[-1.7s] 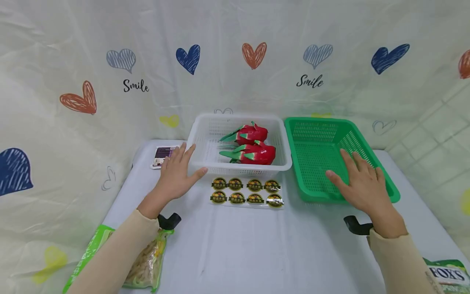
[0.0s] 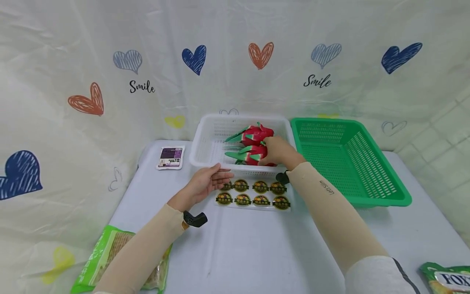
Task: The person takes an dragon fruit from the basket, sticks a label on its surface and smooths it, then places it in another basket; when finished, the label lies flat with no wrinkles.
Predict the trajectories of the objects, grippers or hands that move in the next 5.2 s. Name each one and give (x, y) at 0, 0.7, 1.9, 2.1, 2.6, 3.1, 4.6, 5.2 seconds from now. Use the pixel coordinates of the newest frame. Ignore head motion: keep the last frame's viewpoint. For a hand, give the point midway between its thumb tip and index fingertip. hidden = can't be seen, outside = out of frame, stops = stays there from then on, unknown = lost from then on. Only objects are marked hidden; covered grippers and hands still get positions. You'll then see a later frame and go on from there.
red dragon fruit with green tips: (257, 155) (262, 149) (283, 197) (283, 216) (281, 234) (283, 238) (290, 239) (290, 239)
clear sheet of gold labels: (252, 194) (252, 194) (252, 194) (252, 194) (252, 194) (252, 194) (257, 193) (261, 197)
round gold and black label: (241, 185) (241, 185) (241, 185) (241, 185) (241, 185) (241, 185) (244, 185) (251, 188)
left hand: (231, 168) (231, 167) (229, 164) (229, 164) (229, 164) (228, 164) (229, 181) (235, 180)
right hand: (267, 156) (273, 149) (293, 193) (294, 213) (289, 230) (288, 235) (289, 190) (249, 180)

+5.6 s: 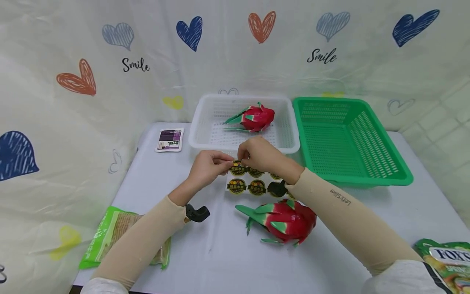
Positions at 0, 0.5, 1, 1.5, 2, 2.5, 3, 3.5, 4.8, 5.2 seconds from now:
round gold and black label: (238, 168) (239, 168) (239, 170) (238, 171) (240, 171) (241, 167) (245, 168) (255, 172) (304, 221) (304, 222)
left hand: (239, 163) (240, 163) (237, 163) (236, 164) (234, 163) (236, 164) (235, 163) (249, 162) (298, 222) (298, 222)
right hand: (247, 162) (248, 163) (248, 165) (248, 168) (250, 166) (251, 163) (254, 164) (267, 166) (318, 224) (319, 221)

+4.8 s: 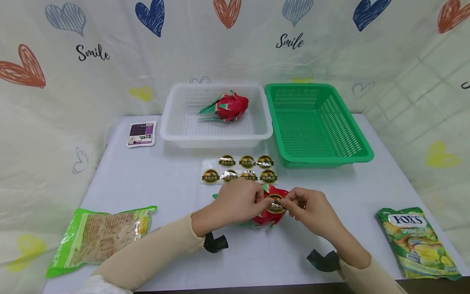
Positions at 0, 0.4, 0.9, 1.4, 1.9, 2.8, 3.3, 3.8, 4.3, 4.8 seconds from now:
left hand: (270, 206) (271, 206) (272, 206) (273, 209) (268, 205) (271, 209) (271, 208) (271, 209) (263, 150) (275, 124)
right hand: (290, 206) (291, 203) (291, 200) (292, 209) (295, 206) (291, 199) (292, 201) (295, 205) (265, 203) (265, 207)

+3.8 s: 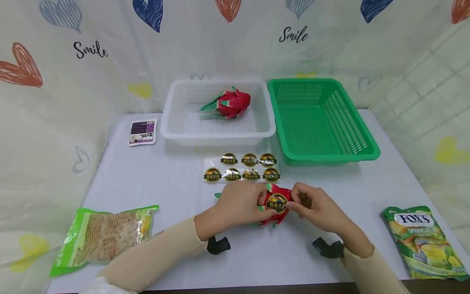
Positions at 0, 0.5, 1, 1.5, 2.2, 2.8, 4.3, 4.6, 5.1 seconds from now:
red dragon fruit with green tips: (269, 204) (265, 204) (263, 208) (289, 212) (336, 147) (335, 123) (323, 130) stops
round gold and black label: (277, 204) (274, 205) (274, 210) (304, 211) (357, 143) (349, 115) (334, 122) stops
left hand: (273, 210) (266, 149) (278, 121) (281, 122) (281, 121) (281, 121) (280, 122) (276, 124) (256, 138)
right hand: (299, 205) (267, 203) (268, 207) (291, 210) (345, 144) (344, 115) (330, 119) (327, 122) (321, 131)

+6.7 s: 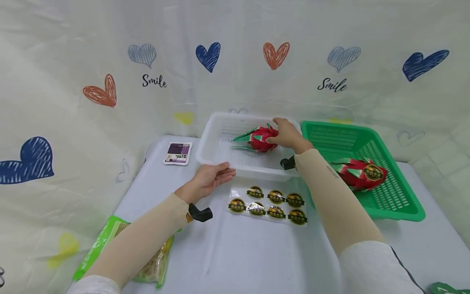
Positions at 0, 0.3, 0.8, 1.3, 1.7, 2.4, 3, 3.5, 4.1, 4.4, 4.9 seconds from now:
red dragon fruit with green tips: (264, 139) (262, 138) (261, 139) (265, 130) (282, 136) (295, 194) (282, 248) (280, 250) (285, 252) stops
left hand: (235, 165) (236, 165) (235, 164) (236, 164) (236, 165) (236, 165) (236, 165) (236, 164) (244, 175) (254, 189) (255, 194)
right hand: (276, 131) (272, 134) (271, 135) (276, 127) (293, 133) (311, 190) (292, 244) (287, 250) (298, 233) (309, 215) (293, 196)

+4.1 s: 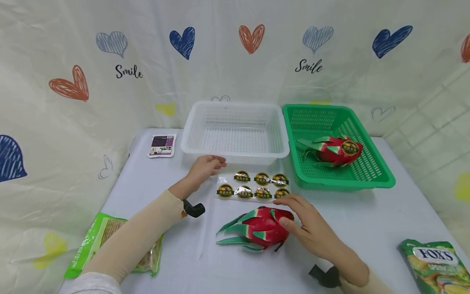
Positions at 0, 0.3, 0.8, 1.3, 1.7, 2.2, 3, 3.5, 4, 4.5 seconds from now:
red dragon fruit with green tips: (266, 227) (266, 227) (266, 227) (266, 227) (266, 227) (266, 227) (266, 227) (276, 229) stops
round gold and black label: (242, 176) (242, 176) (242, 179) (247, 180) (252, 181) (266, 184) (284, 222) (289, 227) stops
left hand: (229, 162) (239, 175) (240, 180) (244, 179) (242, 179) (234, 174) (279, 225) (281, 233) (277, 228) (278, 231)
right hand: (281, 211) (290, 194) (275, 178) (258, 177) (261, 177) (277, 181) (294, 215) (298, 224) stops

